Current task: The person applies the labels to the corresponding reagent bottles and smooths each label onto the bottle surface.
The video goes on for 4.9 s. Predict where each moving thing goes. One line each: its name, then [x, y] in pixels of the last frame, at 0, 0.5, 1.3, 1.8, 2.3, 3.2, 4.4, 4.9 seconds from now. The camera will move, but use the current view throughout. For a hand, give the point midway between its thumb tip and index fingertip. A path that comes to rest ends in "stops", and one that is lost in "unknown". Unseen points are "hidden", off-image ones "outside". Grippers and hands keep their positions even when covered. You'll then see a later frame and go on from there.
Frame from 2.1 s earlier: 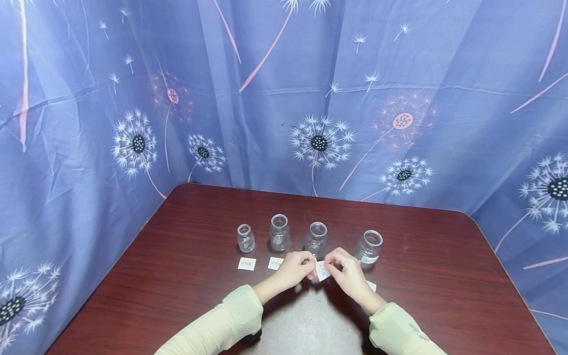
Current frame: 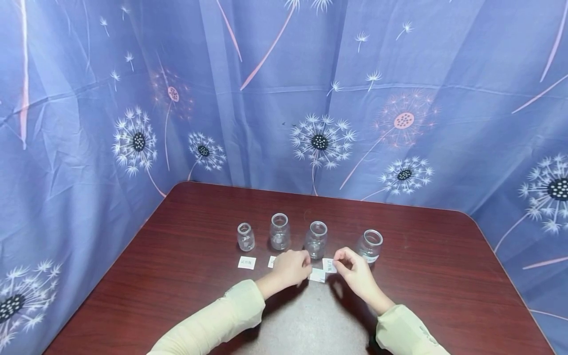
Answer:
white handwritten sticker label: [329, 265] [327, 270] [321, 257] [318, 255] stops
left hand: [311, 267] [327, 263] [317, 257] [313, 255] [313, 253] [312, 251] [312, 250] [317, 238]
right hand: [337, 263] [333, 265] [329, 258] [327, 255] [327, 254] [328, 254] [321, 236] [321, 238]

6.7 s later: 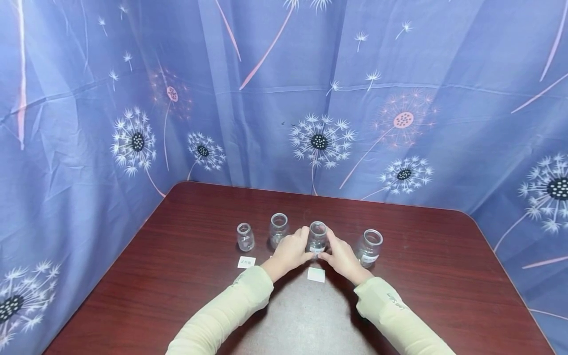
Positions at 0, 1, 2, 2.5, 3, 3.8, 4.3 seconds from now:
left hand: [314, 244] [317, 233] [276, 253] [275, 257] [275, 261] stops
right hand: [323, 240] [327, 239] [299, 243] [286, 258] [283, 263] stops

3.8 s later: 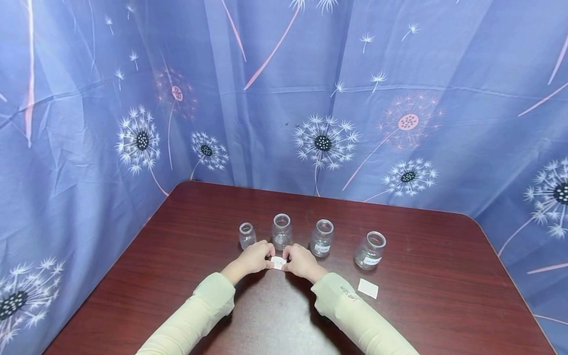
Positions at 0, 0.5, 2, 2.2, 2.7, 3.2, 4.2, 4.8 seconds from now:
white handwritten sticker label: [278, 262] [279, 263] [283, 250] [283, 250] [283, 252] [283, 252] [287, 258] [287, 261]
left hand: [276, 263] [275, 264] [283, 250] [282, 249] [283, 250] [284, 252] stops
right hand: [286, 265] [286, 265] [293, 256] stops

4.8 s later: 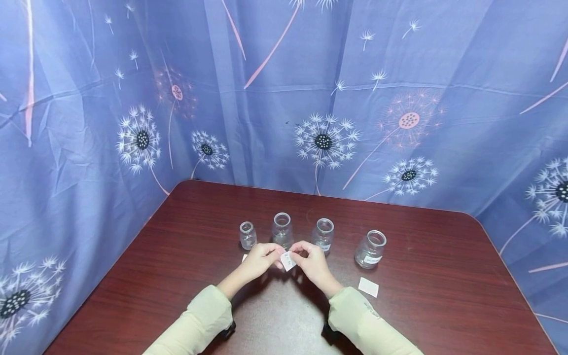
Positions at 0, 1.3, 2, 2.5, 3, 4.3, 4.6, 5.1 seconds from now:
left hand: [287, 254] [290, 264] [286, 266] [283, 262] [286, 255] [281, 255] [289, 252] [288, 257]

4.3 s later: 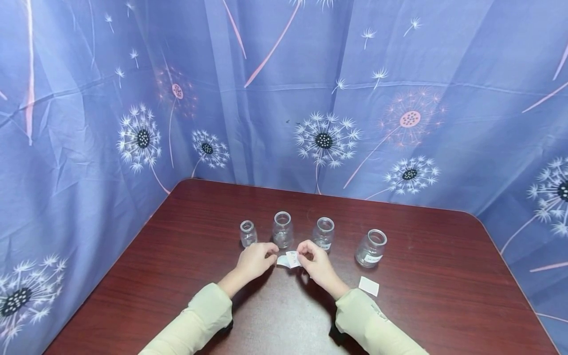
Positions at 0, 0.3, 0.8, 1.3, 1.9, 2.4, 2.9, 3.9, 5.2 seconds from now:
white handwritten sticker label: [293, 258] [291, 262] [289, 259] [286, 248] [281, 243] [281, 241] [281, 241] [284, 239] [285, 238]
left hand: [281, 254] [289, 251] [288, 256] [282, 248] [278, 243] [278, 241] [278, 240] [279, 239] [283, 224]
right hand: [301, 256] [298, 259] [295, 258] [296, 251] [290, 244] [290, 242] [291, 241] [293, 246] [289, 225]

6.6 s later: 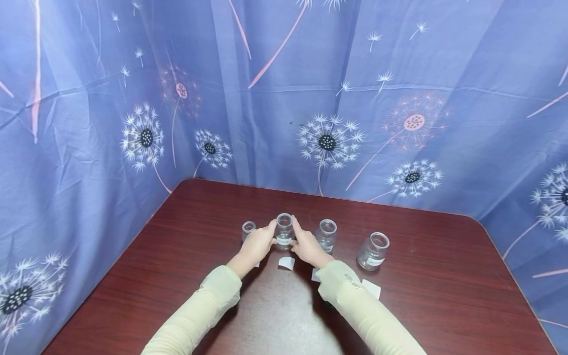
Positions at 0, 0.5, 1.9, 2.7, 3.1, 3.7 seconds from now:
left hand: [280, 231] [282, 230] [280, 230] [254, 236] [248, 252] [250, 259]
right hand: [294, 229] [293, 230] [293, 231] [273, 227] [259, 253] [258, 259]

